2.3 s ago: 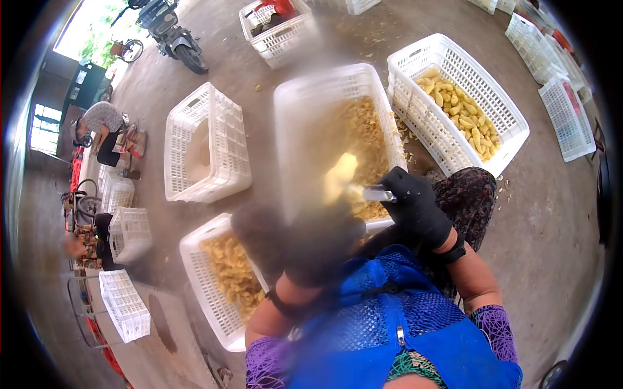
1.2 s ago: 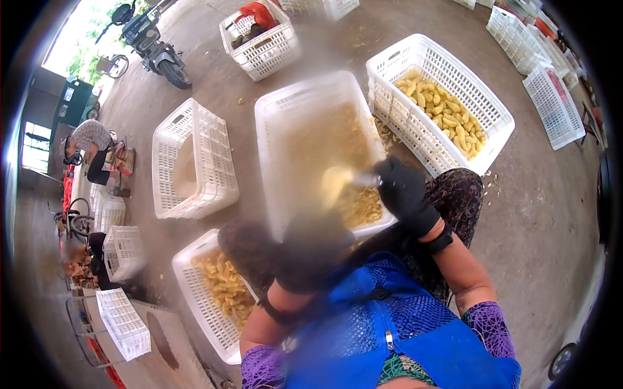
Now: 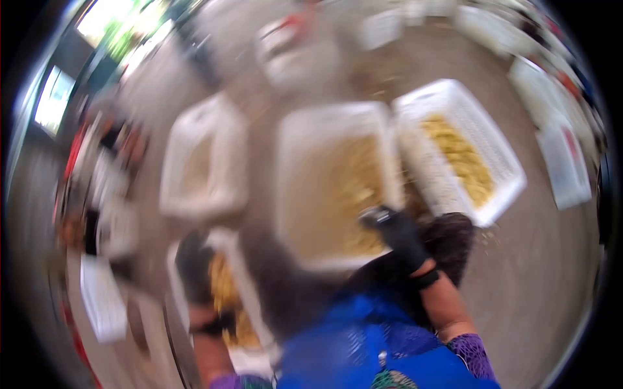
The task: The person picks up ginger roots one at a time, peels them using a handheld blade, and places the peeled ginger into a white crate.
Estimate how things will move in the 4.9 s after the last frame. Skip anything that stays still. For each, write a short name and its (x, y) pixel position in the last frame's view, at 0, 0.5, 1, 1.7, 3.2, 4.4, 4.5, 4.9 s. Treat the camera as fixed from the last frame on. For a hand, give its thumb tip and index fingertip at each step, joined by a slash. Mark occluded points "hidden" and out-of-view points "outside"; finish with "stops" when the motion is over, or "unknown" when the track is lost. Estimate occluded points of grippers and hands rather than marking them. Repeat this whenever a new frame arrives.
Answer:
curved peeling knife with round metal scraper: (375, 214) (372, 204) (367, 206) (348, 215) (353, 216) (364, 203) stops
left hand: (209, 249)/(205, 237) (211, 314)/(210, 313) (252, 307)/(251, 305) (283, 252)/(284, 245) (270, 260)/(269, 250) (264, 306)/(263, 297) stops
right hand: (375, 220)/(373, 217) (362, 212)/(368, 209) (360, 214)/(366, 215) (349, 219)/(352, 211) (351, 219)/(355, 210) (357, 214)/(361, 210) stops

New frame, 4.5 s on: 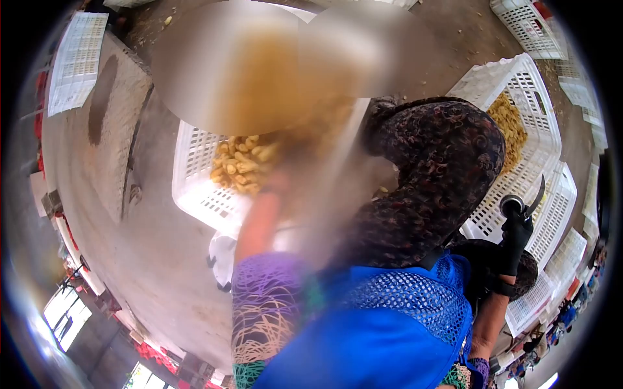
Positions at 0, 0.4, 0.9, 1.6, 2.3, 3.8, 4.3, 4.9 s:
curved peeling knife with round metal scraper: (525, 209) (527, 208) (524, 204) (525, 203) (522, 200) (571, 206) (577, 210) (559, 187)
knobby yellow ginger root: hidden hidden hidden hidden hidden hidden (556, 171) (557, 188)
left hand: (305, 155)/(308, 141) (305, 151)/(305, 140) (286, 189)/(288, 179) (297, 135)/(298, 133) (252, 157)/(246, 149) unknown
right hand: (513, 205)/(515, 203) (515, 204)/(517, 203) (513, 201)/(516, 199) (514, 200)/(516, 198) (511, 198)/(513, 197) (558, 203)/(561, 199) (567, 211)/(568, 204) (553, 188)/(555, 182)

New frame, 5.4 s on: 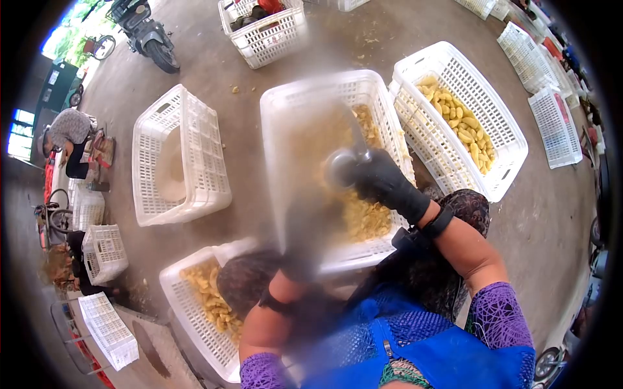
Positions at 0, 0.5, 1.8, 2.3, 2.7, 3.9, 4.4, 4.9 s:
curved peeling knife with round metal scraper: (356, 154) (363, 149) (371, 146) (389, 120) (357, 154) (378, 143) (384, 122) (369, 131)
knobby yellow ginger root: (326, 178) (332, 183) (328, 179) (322, 172) (327, 176) (337, 181) (333, 191) (329, 192)
left hand: (328, 202)/(331, 185) (331, 201)/(336, 191) (344, 209)/(343, 192) (330, 205)/(329, 197) (343, 203)/(340, 188) (338, 199)/(342, 193) (329, 206)/(332, 203) (336, 224)/(338, 217)
right hand: (341, 174)/(343, 169) (349, 163)/(349, 159) (354, 162)/(355, 153) (371, 134)/(373, 128) (343, 168)/(346, 162) (363, 158)/(355, 156) (366, 134)/(370, 135) (354, 144)/(355, 137)

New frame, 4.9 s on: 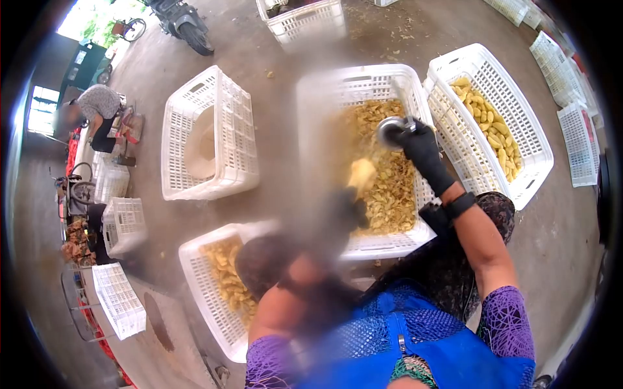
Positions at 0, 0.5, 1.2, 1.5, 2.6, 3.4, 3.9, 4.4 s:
curved peeling knife with round metal scraper: (403, 123) (385, 144) (394, 143) (406, 133) (395, 152) (382, 193) (390, 158) (385, 177)
left hand: (365, 208)/(367, 202) (364, 194)/(362, 191) (372, 205)/(374, 191) (374, 204)/(374, 194) (376, 204)/(379, 197) (361, 203)/(365, 199) (361, 197)/(364, 187) (368, 195)/(366, 184)
right hand: (388, 134)/(389, 127) (379, 153)/(376, 141) (381, 159)/(379, 150) (388, 149)/(388, 140) (379, 166)/(378, 148) (390, 185)/(392, 182) (391, 167)/(402, 161) (398, 170)/(400, 166)

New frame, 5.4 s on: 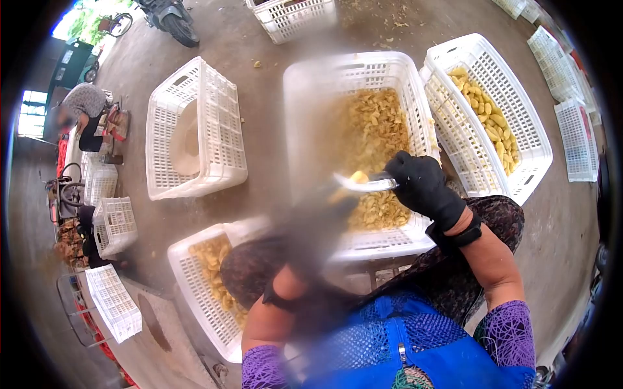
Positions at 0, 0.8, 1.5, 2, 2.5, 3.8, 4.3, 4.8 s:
curved peeling knife with round metal scraper: (375, 185) (378, 175) (373, 183) (375, 177) (377, 157) (386, 149) (400, 137) (367, 183)
knobby yellow ginger root: (350, 185) (351, 178) (350, 172) (352, 176) (338, 172) (350, 186) (350, 183) (339, 170)
left hand: (343, 204)/(351, 190) (357, 190)/(363, 179) (354, 196)/(362, 184) (362, 195)/(356, 180) (347, 192)/(342, 174) (361, 186)/(354, 167) (350, 195)/(348, 174) (341, 187)/(334, 175)
right hand: (390, 175)/(394, 172) (377, 185)/(384, 175) (389, 176)/(393, 173) (394, 169)/(393, 163) (378, 164)/(391, 158) (374, 162)/(373, 153) (383, 147)/(384, 142) (374, 185)/(383, 180)

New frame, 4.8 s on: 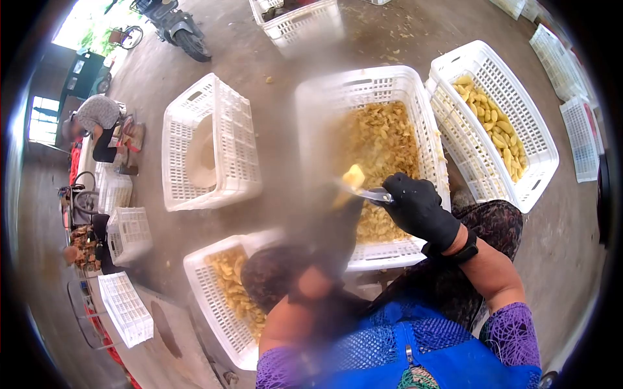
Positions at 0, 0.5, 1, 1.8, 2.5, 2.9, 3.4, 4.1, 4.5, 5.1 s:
curved peeling knife with round metal scraper: (375, 196) (387, 175) (382, 193) (390, 182) (383, 192) (402, 168) (405, 155) (389, 171) (384, 190) (409, 152)
knobby yellow ginger root: (349, 185) (339, 188) (350, 187) (351, 185) (349, 187) (348, 191) (376, 204) (341, 178) (358, 183) (352, 186)
left hand: (350, 201)/(343, 190) (344, 202)/(329, 181) (354, 202)/(339, 176) (344, 200)/(334, 183) (344, 201)/(339, 181) (340, 204)/(335, 182) (376, 210)/(368, 184) (364, 196)/(358, 173) (373, 200)/(370, 203) (372, 206)/(368, 187)
right hand: (382, 198)/(390, 193) (394, 180)/(406, 177) (377, 202)/(389, 193) (392, 182)/(402, 175) (386, 194)/(395, 187) (401, 171)/(405, 168) (396, 168)/(392, 168) (392, 174)/(401, 167) (397, 181)/(400, 177) (401, 161)/(407, 152)

